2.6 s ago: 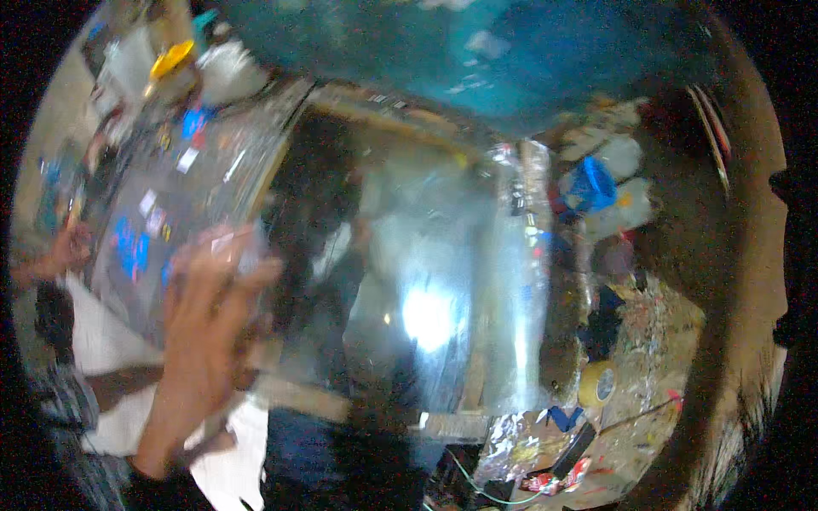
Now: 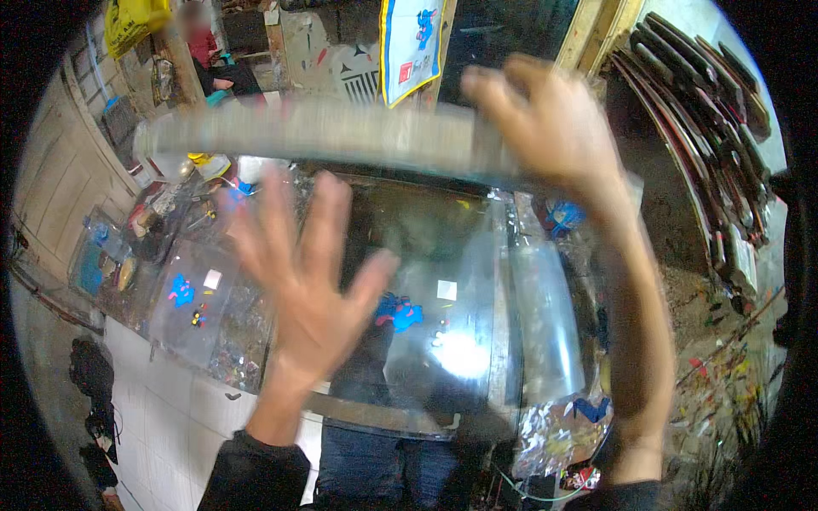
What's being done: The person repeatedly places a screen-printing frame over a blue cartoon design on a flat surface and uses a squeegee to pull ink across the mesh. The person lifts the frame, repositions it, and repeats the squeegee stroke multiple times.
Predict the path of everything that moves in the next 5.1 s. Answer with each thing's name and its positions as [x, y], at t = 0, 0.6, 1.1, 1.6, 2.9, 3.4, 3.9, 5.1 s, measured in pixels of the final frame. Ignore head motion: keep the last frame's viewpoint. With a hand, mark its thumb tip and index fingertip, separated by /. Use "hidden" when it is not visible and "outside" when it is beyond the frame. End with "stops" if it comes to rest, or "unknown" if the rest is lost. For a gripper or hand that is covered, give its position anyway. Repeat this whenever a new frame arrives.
wooden screen-printing frame with teal mesh: [390, 147] [364, 272] [369, 280] [336, 244] hidden [382, 82] [383, 93] hidden
small ink-covered squeegee: hidden [446, 293] [436, 349] hidden hidden hidden hidden hidden
clear plastic sheet with blue cartoon print: [409, 314] hidden hidden hidden [153, 303] [166, 300] stops
clear plastic sheet with blue cartoon print: hidden hidden hidden hidden hidden hidden [255, 335] [401, 312]
left hand: [397, 288]/[382, 216] [334, 389]/[327, 366] [327, 393]/[322, 366] [338, 336]/[306, 302] [222, 332]/[208, 325] [189, 301]/[186, 298] [238, 338]/[238, 322] [376, 381]/[373, 339]
right hand: [481, 82]/[509, 93] [455, 301]/[452, 289] [449, 357]/[445, 343] [447, 285]/[487, 284] unknown

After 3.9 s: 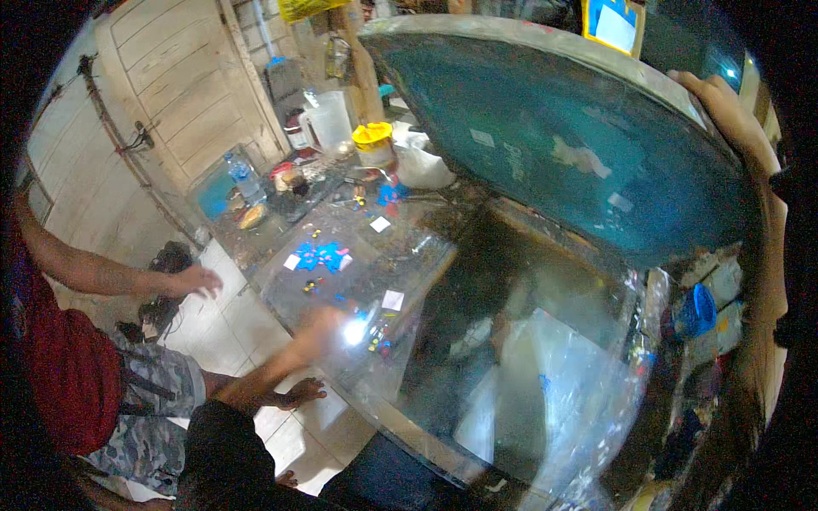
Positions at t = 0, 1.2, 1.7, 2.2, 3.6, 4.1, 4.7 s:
wooden screen-printing frame with teal mesh: [562, 147] hidden hidden [588, 181] [490, 316] [493, 315] [566, 199]
small ink-covered squeegee: hidden hidden hidden hidden [564, 330] [521, 415] hidden
clear plastic sheet with blue cartoon print: [362, 327] [507, 364] [509, 368] [509, 367] hidden hidden [516, 365]
left hand: [343, 322]/[349, 308] [451, 416]/[469, 378] [448, 421]/[468, 379] [462, 440]/[483, 393] [415, 414]/[423, 390] [422, 410]/[424, 384] [531, 432]/[549, 387]

